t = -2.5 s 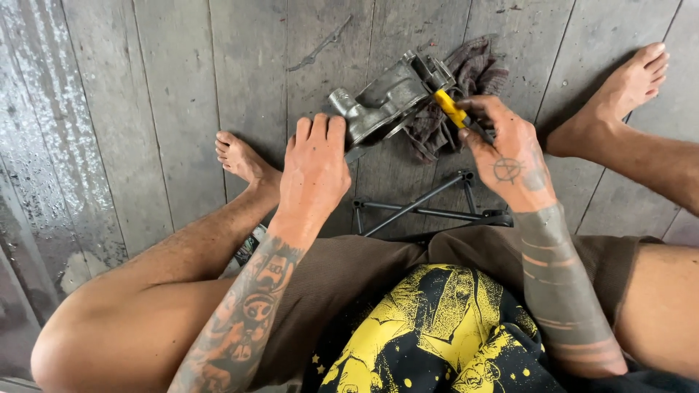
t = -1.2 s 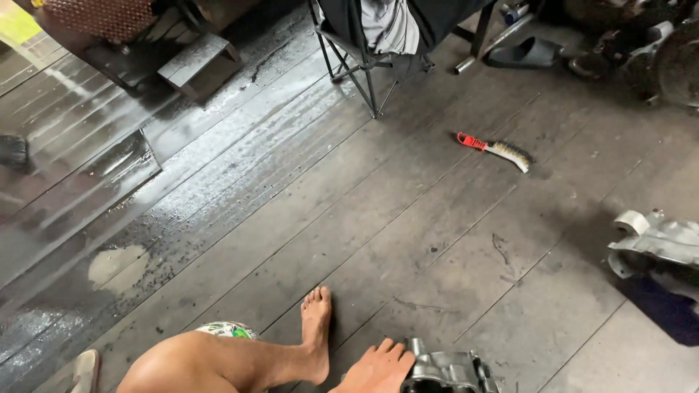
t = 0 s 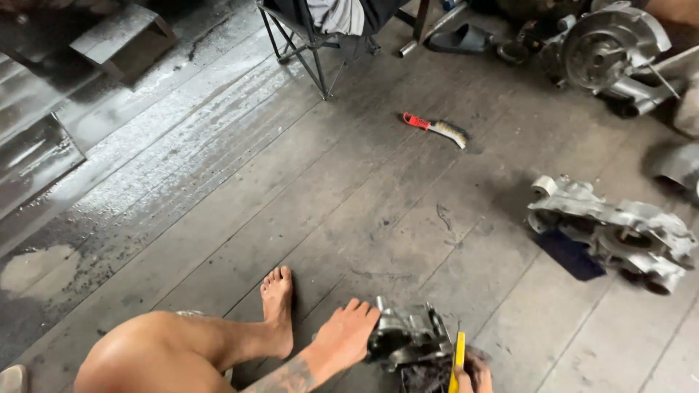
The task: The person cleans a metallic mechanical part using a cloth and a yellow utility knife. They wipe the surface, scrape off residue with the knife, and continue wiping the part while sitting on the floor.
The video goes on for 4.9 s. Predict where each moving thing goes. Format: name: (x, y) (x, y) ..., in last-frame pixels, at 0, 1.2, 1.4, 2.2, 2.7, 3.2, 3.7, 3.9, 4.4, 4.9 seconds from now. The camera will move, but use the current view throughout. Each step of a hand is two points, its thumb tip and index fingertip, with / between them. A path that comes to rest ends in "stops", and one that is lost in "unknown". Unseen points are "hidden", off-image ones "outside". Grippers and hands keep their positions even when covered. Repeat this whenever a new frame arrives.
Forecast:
gray metal engine casing: (402, 335) (389, 352) (385, 353) (386, 366) (391, 385) (390, 374) (392, 377) (387, 381) (393, 382) (394, 382)
left hand: (324, 305)/(313, 300) (344, 346)/(358, 329) (343, 345)/(356, 330) (350, 367)/(364, 354) outside/(366, 381) (355, 384)/(364, 370) (359, 379)/(371, 368) (357, 380)/(368, 370) (364, 384)/(370, 377) (364, 386)/(375, 374)

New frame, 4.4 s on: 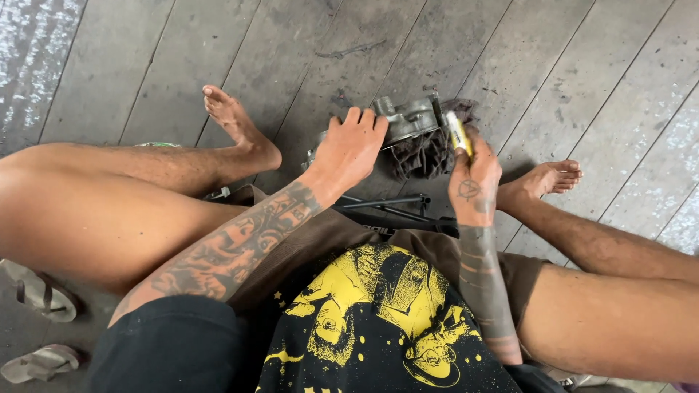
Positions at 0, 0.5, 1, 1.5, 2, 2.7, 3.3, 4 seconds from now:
gray metal engine casing: (399, 123) (398, 128) (396, 127) (389, 119) (390, 122) (381, 119) (372, 117) (377, 121)
yellow utility knife: (459, 135) (465, 151) (458, 147) (467, 139) (453, 148) (453, 141) (445, 147) (439, 149)
left hand: (370, 135)/(374, 127) (369, 142)/(377, 127) (366, 143)/(375, 128) (352, 139)/(364, 120) (357, 140)/(367, 126) (336, 131)/(356, 113) (326, 120)/(340, 107) (331, 134)/(345, 119)
right hand: (467, 149)/(470, 129) (467, 161)/(464, 140) (459, 155)/(457, 136) (475, 147)/(475, 125) (459, 161)/(453, 141) (461, 149)/(455, 128) (450, 156)/(449, 136) (444, 155)/(441, 138)

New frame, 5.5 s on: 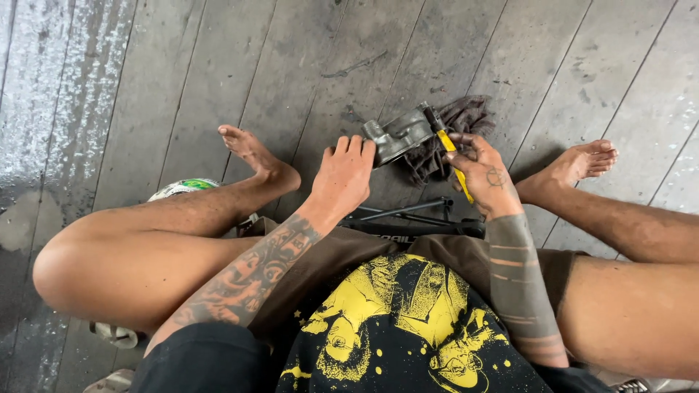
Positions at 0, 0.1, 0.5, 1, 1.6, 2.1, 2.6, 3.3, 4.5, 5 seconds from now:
gray metal engine casing: (391, 140) (392, 140) (399, 146) (400, 151) (405, 155) (396, 147) (389, 148) (382, 144) (373, 141) (372, 140)
yellow utility knife: (454, 160) (455, 160) (455, 149) (456, 151) (490, 125) (460, 149) (503, 130) (461, 147) (445, 152) (440, 157)
left hand: (358, 169)/(366, 151) (357, 169)/(365, 152) (367, 176)/(372, 159) (367, 175)/(372, 156) (377, 180)/(377, 160) (365, 171)/(369, 150) (353, 170)/(361, 149) (329, 151)/(340, 144) (316, 144)/(328, 139) (314, 145)/(325, 138)
right hand: (449, 153)/(451, 136) (450, 155)/(451, 137) (456, 151)/(462, 134) (459, 159)/(459, 144) (495, 134)/(501, 124) (463, 162)/(462, 142) (501, 139)/(504, 122) (466, 151)/(462, 141) (450, 164)/(449, 146) (443, 163)/(440, 146)

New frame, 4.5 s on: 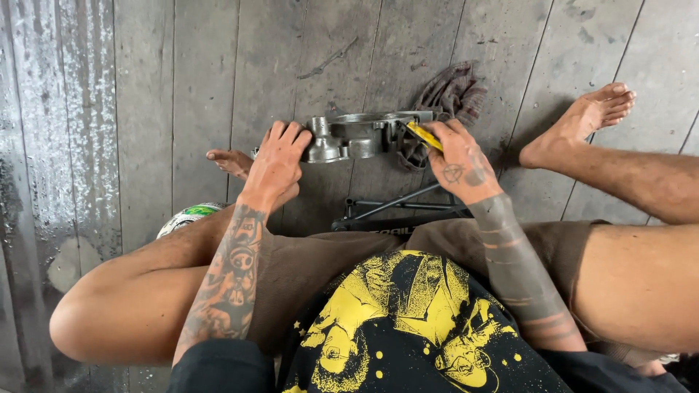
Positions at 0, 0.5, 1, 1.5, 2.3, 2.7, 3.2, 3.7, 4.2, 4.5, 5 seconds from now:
gray metal engine casing: (352, 138) (351, 137) (347, 135) (347, 136) (345, 136) stops
yellow utility knife: (425, 135) (421, 141) (432, 125) (427, 125) (425, 125) (423, 126) (422, 126) (426, 127) (410, 127) (414, 124) (398, 132)
left hand: (294, 153)/(304, 145) (292, 154)/(301, 145) (292, 151)/(302, 142) (291, 153)/(302, 142) (292, 153)/(301, 143) (291, 152)/(301, 142) (290, 151)/(301, 142) (290, 152)/(300, 142) (283, 154)/(294, 138) stops
right hand: (432, 147)/(428, 128) (426, 147)/(419, 130) (436, 138)/(430, 119) (432, 129)/(425, 114) (430, 131)/(425, 119) (430, 130)/(423, 116) (427, 132)/(422, 118) (431, 131)/(426, 119) (417, 129)/(411, 119) (417, 126)/(414, 115) (397, 142)/(405, 133)

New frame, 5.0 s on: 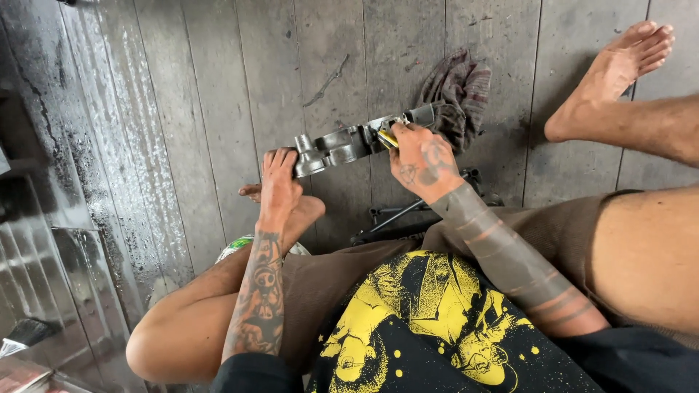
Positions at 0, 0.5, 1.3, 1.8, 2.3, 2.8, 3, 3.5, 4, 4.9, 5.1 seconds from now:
yellow utility knife: (389, 139) (387, 137) (384, 139) (386, 142) (387, 133) (386, 138) (387, 139) (390, 142) (382, 135) (403, 140) (400, 138)
right hand: (389, 149)/(398, 138) (388, 149)/(390, 144) (387, 150)/(388, 142) (389, 151)/(394, 148) (387, 148)/(388, 139) (388, 144)/(385, 135) (386, 143)/(383, 137) (387, 141)/(394, 131) (380, 136)/(387, 128) (403, 140)/(407, 123) (398, 140)/(408, 130)

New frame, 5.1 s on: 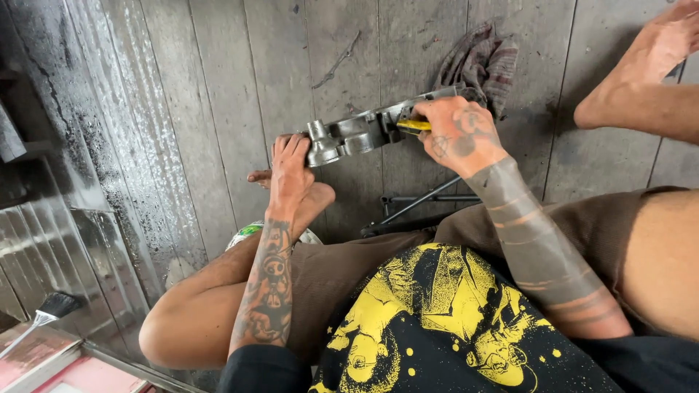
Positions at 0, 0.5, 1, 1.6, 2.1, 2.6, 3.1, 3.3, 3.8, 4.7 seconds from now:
gray metal engine casing: (357, 133) (369, 137) (365, 146) (352, 144) (341, 140) (345, 145) (348, 137) (348, 130) (336, 112) (339, 105)
yellow utility knife: (415, 124) (459, 65) (544, 13) outside stops
dark brown cloth rag: (478, 72) (478, 72) (478, 72) (478, 72) (478, 72) (478, 72) (467, 95) (473, 83) (499, 93) (382, 48)
left hand: (300, 162)/(310, 153) (303, 165)/(317, 150) (313, 162)/(326, 155) (309, 154)/(312, 156) (303, 153)/(261, 135) (292, 148)/(298, 144) (308, 140)/(305, 130) (319, 129)/(313, 123) (314, 106)/(291, 89) (347, 137)/(321, 110)
right hand: (413, 126)/(424, 115) (464, 83)/(468, 61) (539, 33)/(573, 19) (375, 125)/(379, 103) (345, 171)/(361, 131) (382, 128)/(385, 124) (473, 93)/(484, 89) (504, 55)/(501, 63) (579, 32)/(588, 18) (388, 47)/(391, 54)

